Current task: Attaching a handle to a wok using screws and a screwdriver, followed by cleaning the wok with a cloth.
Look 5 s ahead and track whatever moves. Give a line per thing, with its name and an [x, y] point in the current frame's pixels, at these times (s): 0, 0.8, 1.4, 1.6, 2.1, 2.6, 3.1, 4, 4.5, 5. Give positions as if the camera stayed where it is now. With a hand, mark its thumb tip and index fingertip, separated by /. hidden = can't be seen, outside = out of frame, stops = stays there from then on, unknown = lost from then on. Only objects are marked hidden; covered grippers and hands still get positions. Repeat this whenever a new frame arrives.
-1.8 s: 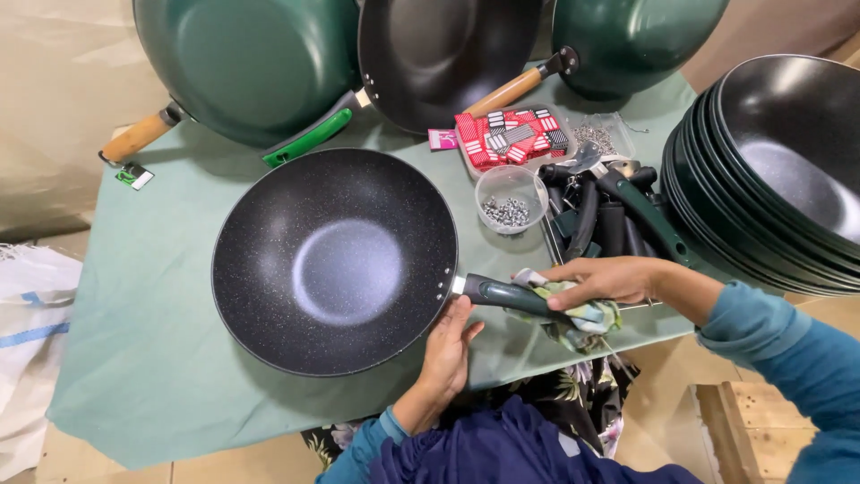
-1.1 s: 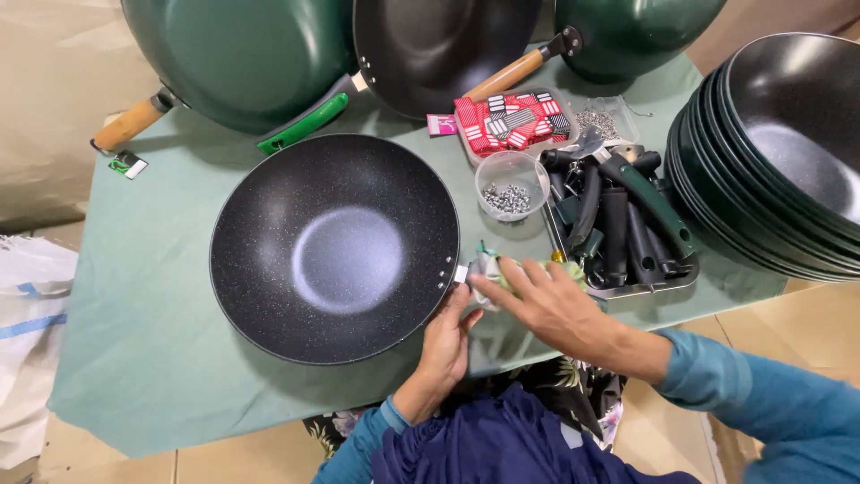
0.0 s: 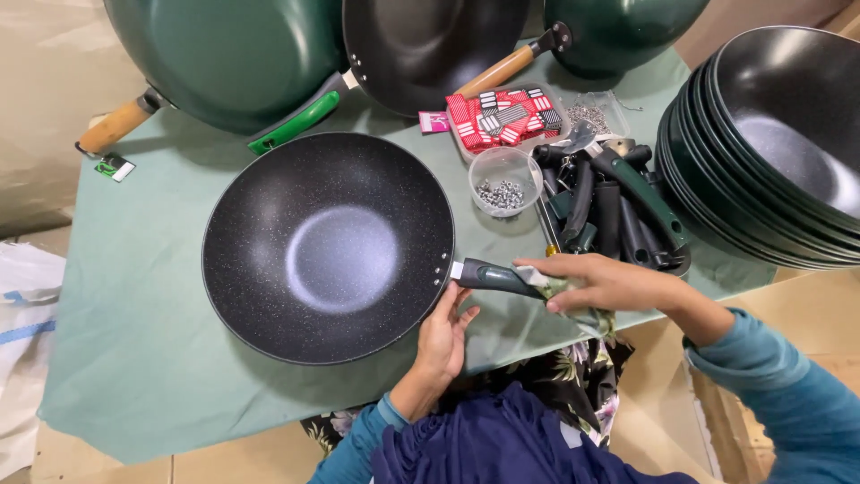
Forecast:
green and white patterned cloth: [567, 297] [535, 283] [489, 276] [535, 283] [497, 284] [554, 301] [483, 276] [484, 278] [555, 309] [511, 284]
right hand: [545, 306]/[513, 260] [539, 311]/[503, 277] [498, 280]/[451, 273] [533, 310]/[500, 271] [475, 299]/[450, 233] [540, 321]/[508, 255] [489, 277]/[439, 257] [486, 302]/[446, 267] [533, 308]/[496, 270] [510, 307]/[470, 288]

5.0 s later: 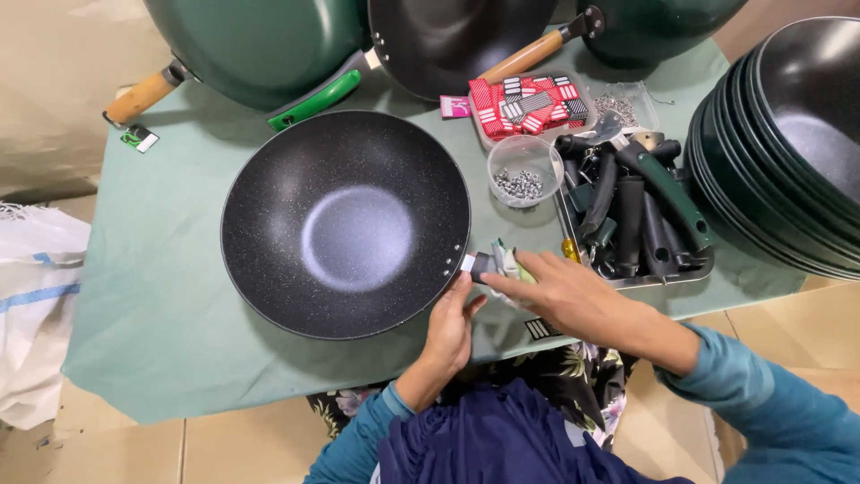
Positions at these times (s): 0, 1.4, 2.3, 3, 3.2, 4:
green and white patterned cloth: [524, 274] [507, 270] [526, 294] [545, 278] [521, 267] [536, 304]
right hand: [521, 297]/[482, 276] [508, 291]/[477, 290] [496, 284]/[469, 256] [534, 296]/[505, 300] [488, 285]/[486, 285] [508, 300]/[475, 271]

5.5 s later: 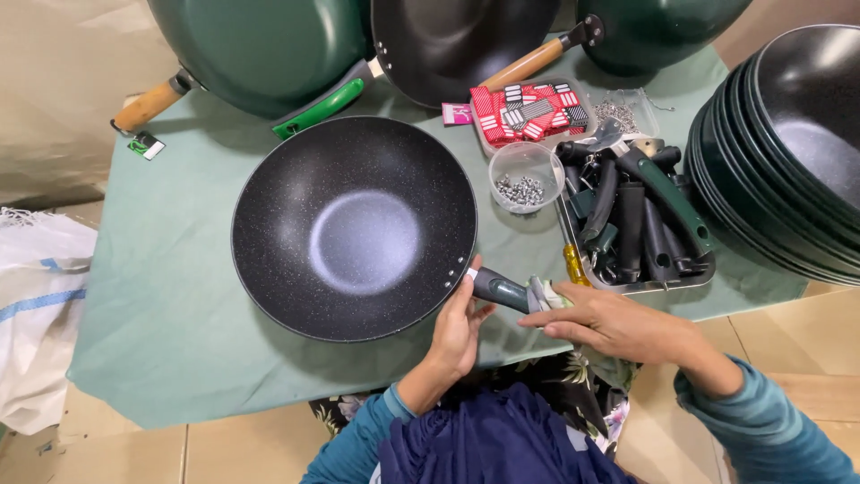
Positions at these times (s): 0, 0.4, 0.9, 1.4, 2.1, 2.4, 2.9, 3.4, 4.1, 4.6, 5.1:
black speckled wok with dark green handle: [355, 229] [356, 229] [361, 227] [356, 228] [365, 232] [366, 234] [382, 230] [387, 226] [398, 233] [402, 234] [403, 240]
green and white patterned cloth: [570, 320] [535, 313] [555, 336] [513, 290] [554, 309] [430, 302] [466, 219] [434, 301] [466, 267] [397, 230] [401, 212]
left hand: [468, 277]/[477, 259] [470, 277]/[486, 269] [473, 281]/[483, 268] [470, 278]/[484, 266] [454, 292]/[477, 275] [440, 296]/[478, 281] [391, 325]/[450, 331] [269, 351]/[336, 344] [238, 254]/[256, 259] [243, 235]/[260, 242] [245, 227]/[258, 224]
right hand: [541, 331]/[516, 325] [490, 296]/[476, 233] [537, 343]/[510, 281] [497, 299]/[449, 277] [520, 307]/[495, 261] [392, 305]/[382, 289] [430, 244]/[438, 232] [397, 320]/[394, 310] [447, 294]/[426, 287] [389, 242]/[354, 228] [411, 209]/[388, 194]

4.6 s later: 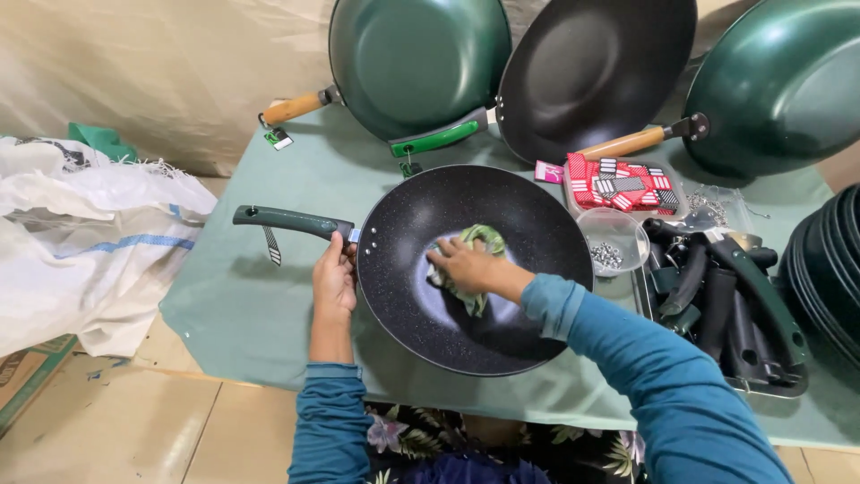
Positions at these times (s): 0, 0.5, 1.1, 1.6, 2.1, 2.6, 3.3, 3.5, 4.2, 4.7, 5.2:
black speckled wok with dark green handle: [474, 270] [476, 275] [477, 278] [477, 278] [477, 277] [480, 278] [481, 273] [482, 275] [481, 273] [485, 274] [481, 299]
green and white patterned cloth: [469, 266] [475, 251] [428, 264] [374, 244] [478, 210] [528, 189] [450, 248] [454, 304] [473, 320] [464, 341] [374, 267]
left hand: [337, 233]/[348, 243] [345, 226]/[353, 226] [343, 228]/[352, 224] [341, 227]/[350, 221] [343, 232]/[351, 227] [343, 233]/[351, 228] [346, 234]/[350, 226] [346, 234]/[350, 227] [346, 231]/[351, 226] [348, 231]/[354, 227] [347, 241]/[355, 243]
right hand: [459, 275]/[429, 254] [485, 250]/[468, 232] [437, 255]/[426, 248] [376, 237]/[365, 221] [467, 203]/[466, 201] [505, 197]/[503, 197] [444, 266]/[434, 238] [479, 314]/[435, 305] [499, 329]/[451, 315] [462, 345]/[458, 337] [383, 285]/[360, 252]

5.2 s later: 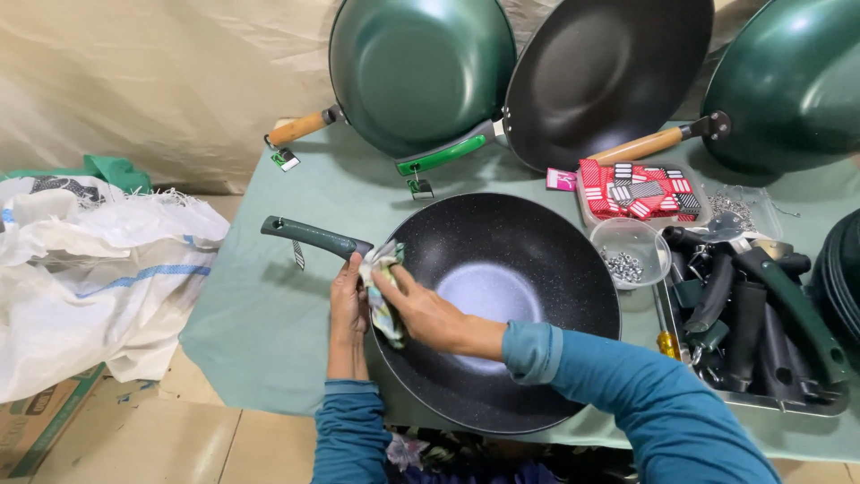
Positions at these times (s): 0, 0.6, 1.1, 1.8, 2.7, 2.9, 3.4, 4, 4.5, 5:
green and white patterned cloth: [384, 289] [381, 265] [497, 210] [511, 251] [444, 303] [458, 306] [436, 300] [447, 298] [430, 280] [463, 327]
right hand: [395, 307]/[370, 274] [396, 279]/[368, 256] [502, 204]/[496, 190] [501, 251]/[505, 240] [422, 291]/[425, 283] [394, 291]/[401, 278] [440, 318]/[447, 318] [600, 347]/[580, 322] [437, 303]/[420, 267] [461, 341]/[451, 316]

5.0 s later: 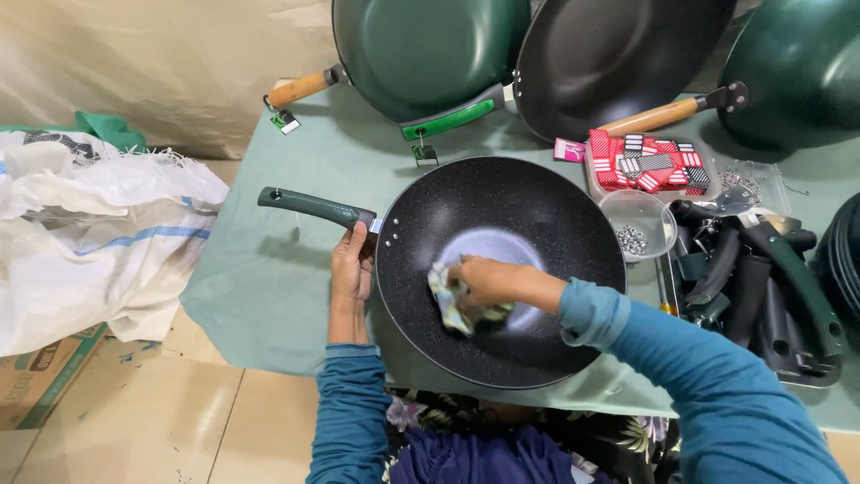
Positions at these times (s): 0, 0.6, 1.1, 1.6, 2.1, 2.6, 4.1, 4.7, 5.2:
green and white patterned cloth: [465, 296] [528, 281] [485, 345] [555, 293] [569, 308] [531, 223] [530, 252] [519, 308] [458, 263]
left hand: [362, 224]/[367, 221] [362, 224]/[365, 220] [360, 225]/[363, 222] [366, 238]/[368, 249] [575, 315]/[552, 272] [536, 255]/[549, 222] [540, 277]/[551, 244] [527, 338]/[538, 303] [470, 286]/[477, 252]
right hand: [463, 309]/[453, 285] [538, 288]/[514, 279] [501, 358]/[472, 353] [566, 305]/[547, 303] [623, 261]/[640, 219] [622, 271]/[621, 233] [629, 272]/[630, 230] [630, 270]/[626, 230] [627, 271]/[623, 232]

